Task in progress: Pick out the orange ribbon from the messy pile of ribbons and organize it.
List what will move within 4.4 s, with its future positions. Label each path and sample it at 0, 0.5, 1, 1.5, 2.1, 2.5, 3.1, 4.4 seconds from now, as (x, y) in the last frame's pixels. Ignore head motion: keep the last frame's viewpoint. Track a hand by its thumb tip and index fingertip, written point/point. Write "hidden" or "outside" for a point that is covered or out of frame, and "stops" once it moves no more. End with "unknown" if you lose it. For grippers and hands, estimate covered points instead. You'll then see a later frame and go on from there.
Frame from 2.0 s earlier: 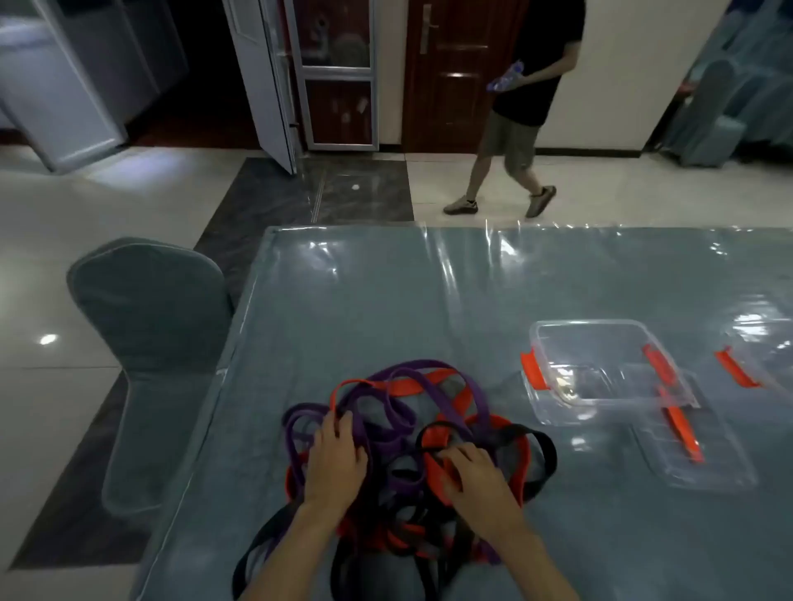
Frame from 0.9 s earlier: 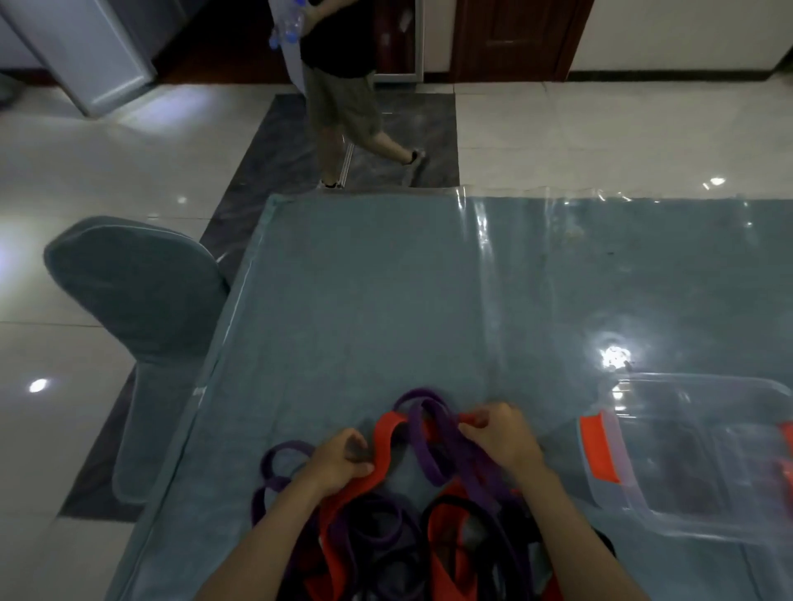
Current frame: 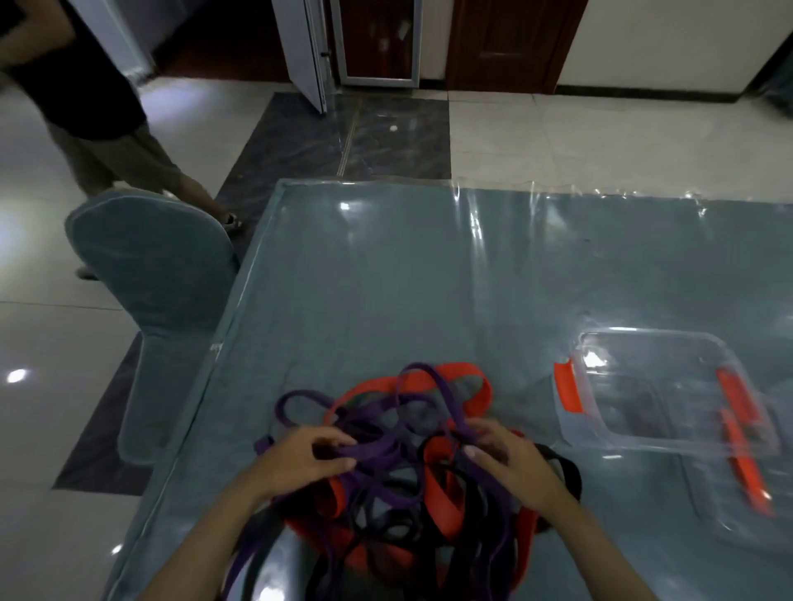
orange ribbon: (434, 471) (432, 472) (425, 461) (436, 465) (421, 484) (395, 482) (430, 467) (381, 490)
purple ribbon: (384, 459) (372, 448) (379, 441) (391, 443) (350, 449) (325, 461) (338, 457) (308, 458)
black ribbon: (428, 527) (420, 520) (405, 510) (399, 518) (382, 547) (362, 562) (374, 566) (370, 567)
left hand: (356, 463)/(354, 454) (326, 419)/(320, 422) (322, 357)/(311, 363) (293, 454)/(289, 413) (218, 409)/(231, 416) (254, 519)/(240, 442) (246, 441)/(242, 442) (257, 476)/(234, 457)
right hand: (465, 451)/(463, 435) (428, 423)/(451, 390) (431, 418)/(439, 403) (488, 368)/(494, 368) (452, 444)/(487, 408) (395, 488)/(400, 448) (298, 539)/(292, 532) (340, 419)/(401, 384)

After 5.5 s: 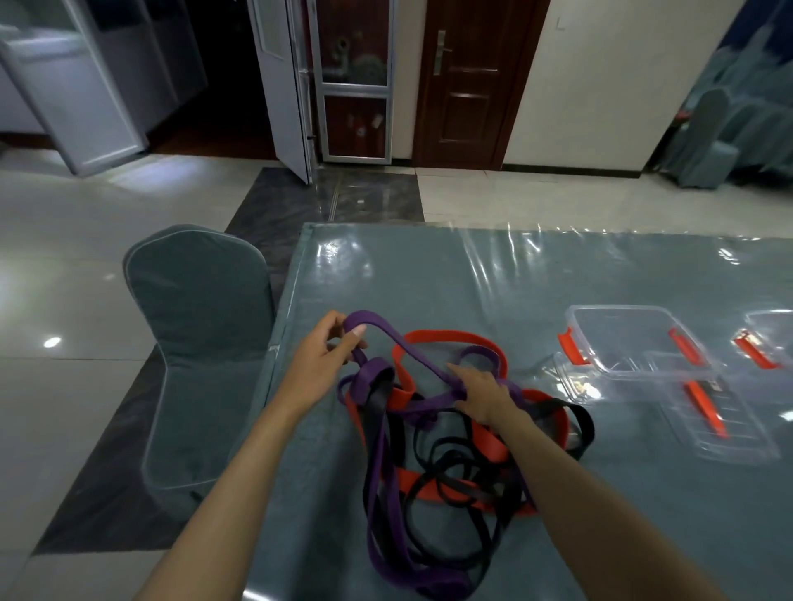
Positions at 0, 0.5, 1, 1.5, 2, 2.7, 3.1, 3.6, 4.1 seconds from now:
orange ribbon: (477, 434) (477, 434) (477, 434) (477, 434) (477, 434) (450, 427) (472, 434) (487, 433) (475, 439)
purple ribbon: (409, 397) (429, 386) (435, 361) (445, 363) (409, 395) (420, 396) (428, 401) (428, 396) (416, 401)
black ribbon: (458, 483) (458, 483) (458, 483) (458, 483) (458, 483) (476, 458) (485, 458) (484, 453) (478, 475)
left hand: (362, 327)/(358, 338) (356, 320)/(349, 331) (384, 287)/(376, 299) (456, 336)/(423, 315) (447, 386)/(449, 378) (533, 440)/(512, 405) (523, 424)/(512, 417) (516, 404)/(508, 396) (498, 439)/(496, 423)
right hand: (458, 404)/(452, 365) (554, 340)/(545, 338) (491, 239)/(496, 240) (445, 301)/(456, 299) (534, 374)/(535, 372) (528, 432)/(522, 421) (568, 424)/(576, 413) (600, 426)/(607, 425) (598, 487)/(607, 529)

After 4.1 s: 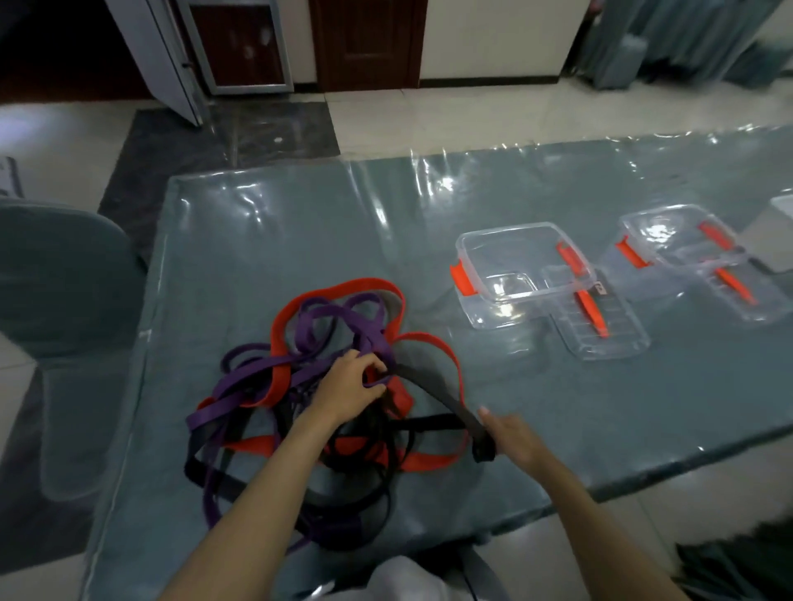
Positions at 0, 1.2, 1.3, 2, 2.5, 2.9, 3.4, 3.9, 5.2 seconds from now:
orange ribbon: (365, 390) (362, 343) (372, 339) (368, 364) (377, 368) (366, 345) (355, 335) (371, 285) (400, 286)
purple ribbon: (297, 366) (289, 369) (286, 366) (287, 370) (293, 366) (286, 368) (273, 367) (295, 360) (303, 349)
black ribbon: (365, 427) (357, 430) (354, 415) (345, 436) (330, 441) (300, 431) (316, 442) (305, 402) (318, 385)
left hand: (384, 388)/(382, 372) (346, 400)/(348, 376) (327, 392)/(332, 370) (386, 439)/(343, 398) (327, 422)/(316, 400) (265, 408)/(251, 358) (340, 402)/(323, 372) (318, 324)/(321, 314) (272, 402)/(266, 399)
right hand: (483, 411)/(490, 448) (460, 323)/(456, 312) (464, 319)/(462, 305) (389, 397)/(400, 387) (413, 420)/(409, 391) (416, 345)/(401, 308) (384, 312)/(372, 288) (390, 262)/(388, 241) (417, 240)/(425, 239)

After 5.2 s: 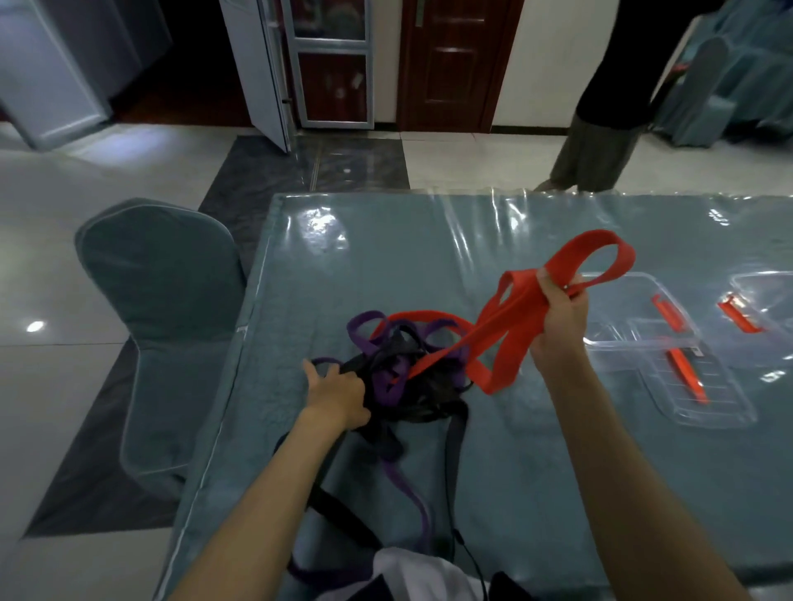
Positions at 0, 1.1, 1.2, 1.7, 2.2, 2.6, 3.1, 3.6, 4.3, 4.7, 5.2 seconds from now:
orange ribbon: (514, 316) (487, 371) (479, 375) (465, 388) (489, 399) (502, 392) (514, 331) (598, 386) (588, 409) stops
purple ribbon: (390, 366) (387, 386) (386, 386) (380, 395) (380, 384) (360, 351) (354, 400) (336, 392) (343, 380) stops
black ribbon: (403, 403) (406, 413) (404, 413) (398, 412) (389, 397) (356, 338) (354, 413) (347, 430) (331, 417) stops
left hand: (362, 412)/(354, 409) (424, 372)/(419, 343) (418, 369)/(419, 338) (405, 375)/(429, 350) (402, 345)/(411, 321) (360, 304)/(354, 266) (357, 376)/(339, 333) (405, 411)/(403, 343) (477, 377)/(498, 339) (477, 356)/(480, 347) (515, 361)/(502, 355)
right hand: (535, 273)/(545, 274) (484, 370)/(515, 359) (472, 383)/(498, 368) (472, 415)/(485, 383) (511, 419)/(512, 411) (533, 400)/(534, 395) (561, 301)/(562, 285) (654, 382)/(652, 371) (636, 435)/(635, 411) (630, 430)/(628, 417) (617, 436)/(618, 432)

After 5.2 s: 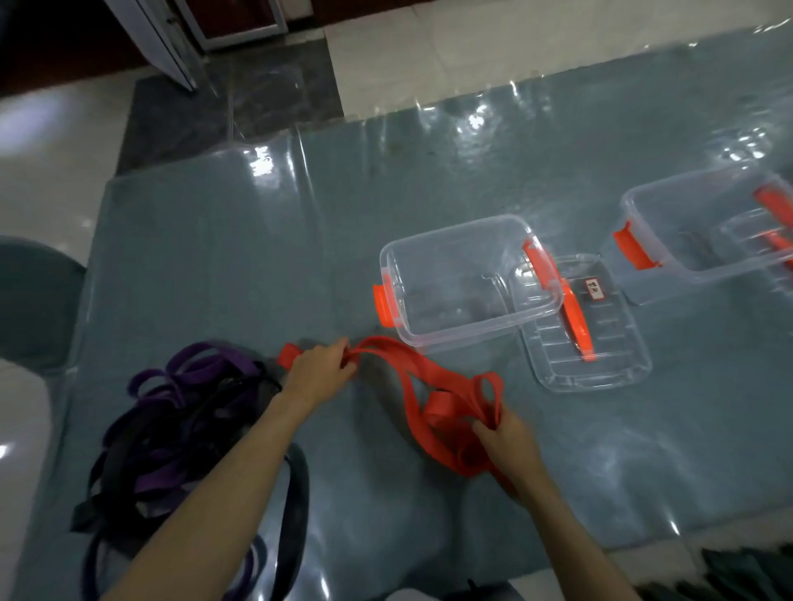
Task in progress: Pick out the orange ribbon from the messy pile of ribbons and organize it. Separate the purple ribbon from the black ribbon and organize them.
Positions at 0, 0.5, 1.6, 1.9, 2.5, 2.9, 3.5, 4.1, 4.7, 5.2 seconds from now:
orange ribbon: (434, 403) (435, 418) (709, 442) outside outside outside outside outside outside hidden
left hand: (352, 361)/(342, 353) (404, 459)/(400, 432) outside/(709, 421) outside outside outside outside outside outside/(768, 509) outside/(522, 576)
right hand: (471, 427)/(479, 417) (451, 451)/(461, 434) outside outside outside outside outside outside outside (588, 498)/(562, 483)

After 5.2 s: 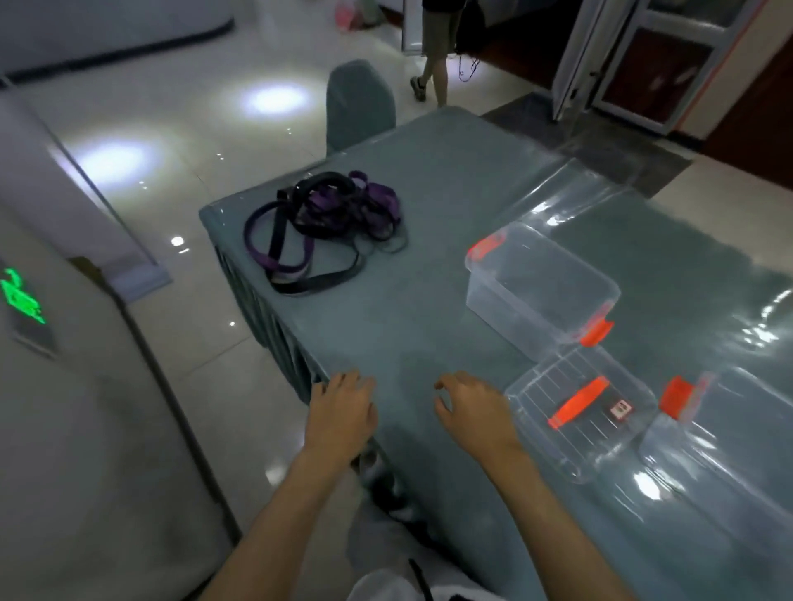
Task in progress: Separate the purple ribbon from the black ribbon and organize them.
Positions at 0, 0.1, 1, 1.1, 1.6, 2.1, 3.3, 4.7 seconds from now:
purple ribbon: (341, 208) (341, 208) (341, 208) (341, 208) (341, 208) (343, 184) (352, 206) (353, 211)
black ribbon: (316, 221) (316, 221) (312, 208) (312, 206) (322, 209) (319, 187) (341, 209) (339, 207)
left hand: (369, 400)/(371, 380) (353, 368)/(356, 353) (283, 262)/(287, 259) (291, 251)/(291, 250) (308, 199)/(294, 196) (308, 195)/(312, 177) (344, 188)/(349, 189) (335, 188)/(352, 187)
right hand: (441, 393)/(440, 383) (423, 363)/(424, 355) (321, 261)/(340, 263) (319, 263)/(342, 264) (369, 277)/(374, 266) (337, 193)/(339, 193) (373, 199)/(387, 202) (384, 181)/(392, 185)

